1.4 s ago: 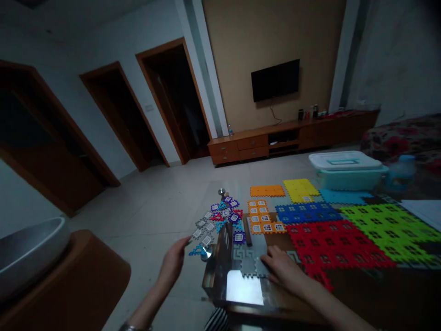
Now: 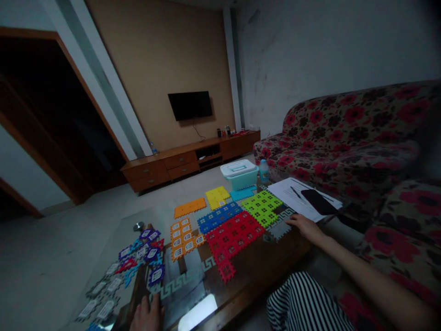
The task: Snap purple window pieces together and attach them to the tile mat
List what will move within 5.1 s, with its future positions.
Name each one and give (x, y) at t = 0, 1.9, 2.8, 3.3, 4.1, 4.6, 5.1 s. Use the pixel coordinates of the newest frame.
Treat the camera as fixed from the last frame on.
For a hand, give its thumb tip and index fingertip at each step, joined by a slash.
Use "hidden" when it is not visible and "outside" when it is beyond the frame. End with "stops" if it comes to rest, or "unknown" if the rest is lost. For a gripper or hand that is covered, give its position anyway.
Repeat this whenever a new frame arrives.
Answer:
purple window piece: (156, 274) (190, 295) (193, 294) (185, 307) (187, 307) (182, 309) (180, 311)
purple window piece: (152, 254) hidden (172, 318) (174, 315) (180, 314) hidden hidden
right hand: (298, 224)/(284, 223) (191, 288)/(182, 288) (199, 305)/(192, 289) (192, 317)/(181, 303) (196, 313)/(185, 302) (183, 304)/(178, 296) unknown

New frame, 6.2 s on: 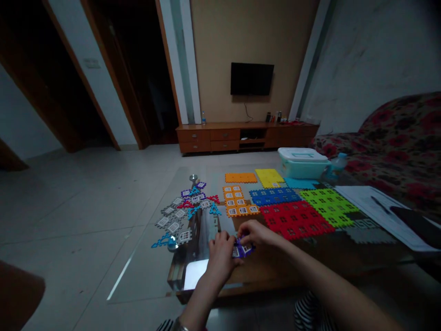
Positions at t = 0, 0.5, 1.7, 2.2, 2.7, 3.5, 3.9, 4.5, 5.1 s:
purple window piece: hidden hidden (213, 261) (210, 259) (205, 251) (207, 254) (207, 254) (207, 255) (206, 262)
purple window piece: hidden hidden (200, 191) (208, 196) (250, 237) (254, 242) (252, 243) (250, 243) (248, 250)
left hand: (241, 265)/(237, 244) (238, 260)/(236, 244) (246, 266)/(237, 248) (243, 265)/(237, 246) (236, 260)/(231, 243) (240, 259)/(235, 243) (240, 258)/(235, 244) (256, 273)/(248, 240) (249, 265)/(250, 240)
right hand: (243, 244)/(239, 240) (245, 243)/(242, 240) (199, 201)/(198, 195) (205, 193)/(207, 192) (252, 236)/(247, 230) (255, 238)/(249, 235) (254, 234)/(250, 236) (244, 219)/(240, 221) (193, 209)/(190, 204)

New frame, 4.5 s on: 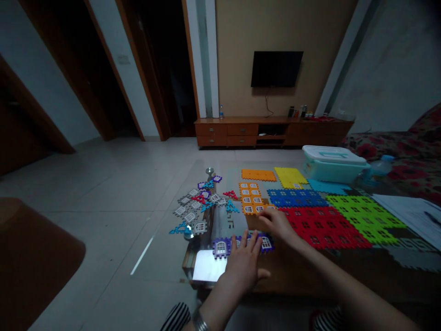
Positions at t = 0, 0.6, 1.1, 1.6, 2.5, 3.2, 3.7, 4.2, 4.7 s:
purple window piece: hidden hidden (231, 252) (228, 251) (223, 249) (223, 250) (235, 248) (248, 246) (237, 263)
purple window piece: (220, 248) (219, 254) (217, 254) (214, 253) (209, 251) (208, 252) (220, 249) (231, 246) (228, 249)
purple window piece: (265, 243) (265, 250) hidden hidden hidden hidden (260, 232) (259, 234) (257, 235)
purple window piece: (205, 194) (206, 195) (207, 196) (209, 193) (267, 244) (267, 242) (273, 230) (271, 232) (269, 235)
left hand: (271, 275)/(263, 239) (263, 265)/(266, 239) (261, 248)/(265, 230) unknown
right hand: (259, 217)/(256, 219) (207, 201)/(205, 196) (206, 202)/(209, 192) (210, 195)/(212, 193) (269, 240)/(262, 237) (268, 237)/(264, 234) (273, 223)/(269, 224) (250, 243)/(245, 236) (235, 257)/(233, 255)

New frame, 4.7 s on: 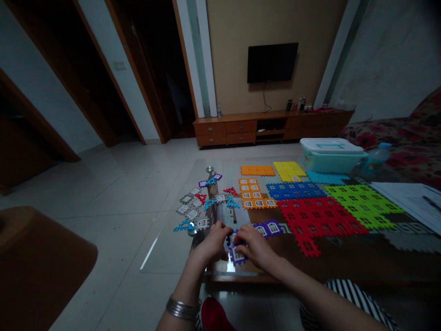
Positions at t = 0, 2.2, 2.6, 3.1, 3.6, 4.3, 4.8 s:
purple window piece: (203, 183) (199, 181) (236, 211) (244, 243) (248, 245) (243, 244) hidden
left hand: (228, 257)/(233, 234) (245, 271)/(241, 239) (240, 265)/(241, 233) (237, 264)/(240, 229) (238, 263)/(239, 228) (237, 261)/(240, 226) (253, 265)/(247, 229)
right hand: (237, 249)/(235, 247) (194, 183)/(196, 180) (231, 211)/(228, 205) (242, 249)/(235, 243) (253, 253)/(246, 244) (247, 246)/(241, 245) (222, 185)/(219, 184)

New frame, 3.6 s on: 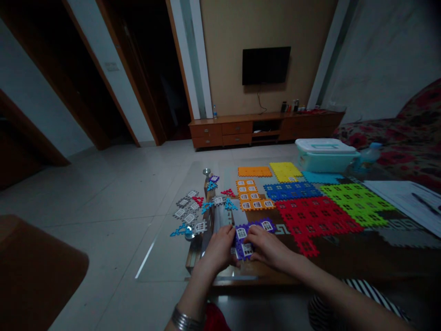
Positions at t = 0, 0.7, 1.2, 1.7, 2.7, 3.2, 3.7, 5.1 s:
purple window piece: (241, 234) (240, 231) hidden hidden hidden hidden hidden (247, 219)
purple window piece: (255, 229) (253, 227) (253, 235) (255, 235) (251, 231) (251, 232) (250, 231) (259, 218)
purple window piece: (267, 225) (265, 225) (268, 233) (271, 233) (263, 226) (263, 228) (262, 228) (273, 217)
purple window piece: (214, 178) (214, 178) (214, 178) (217, 180) (257, 246) (257, 249) (254, 247) hidden
left hand: (237, 267)/(238, 230) (236, 265)/(238, 229) (253, 268)/(246, 232) (256, 268)/(247, 234) (251, 261)/(245, 230) (253, 240)/(244, 231) (248, 254)/(240, 227) (243, 227)/(243, 217)
right hand: (252, 257)/(245, 247) (246, 249)/(240, 249) (220, 188)/(217, 186) (211, 178)/(213, 177) (260, 244)/(259, 233) (256, 238)/(257, 237) (266, 225)/(261, 227) (256, 235)/(246, 238)

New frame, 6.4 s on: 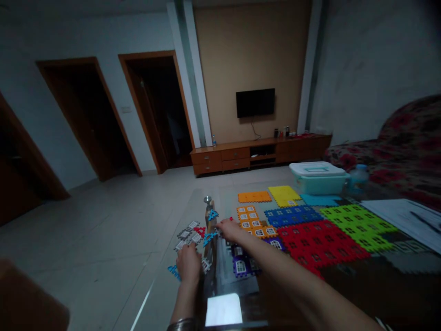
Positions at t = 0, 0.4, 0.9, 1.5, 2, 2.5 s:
grey window piece: (220, 230) (222, 230) (268, 273) (271, 270) (272, 275) (271, 290)
grey window piece: hidden (197, 240) (258, 276) (250, 267) (253, 271) (260, 285)
left hand: (197, 253)/(196, 246) (195, 242)/(195, 238) (250, 270)/(249, 261) (241, 267)/(243, 258) (250, 288)/(245, 265) (261, 307)/(254, 271)
right hand: (222, 233)/(218, 229) (223, 239)/(221, 224) (277, 290)/(264, 269) (276, 281)/(270, 265) (271, 291)/(271, 268) (273, 295)/(268, 270)

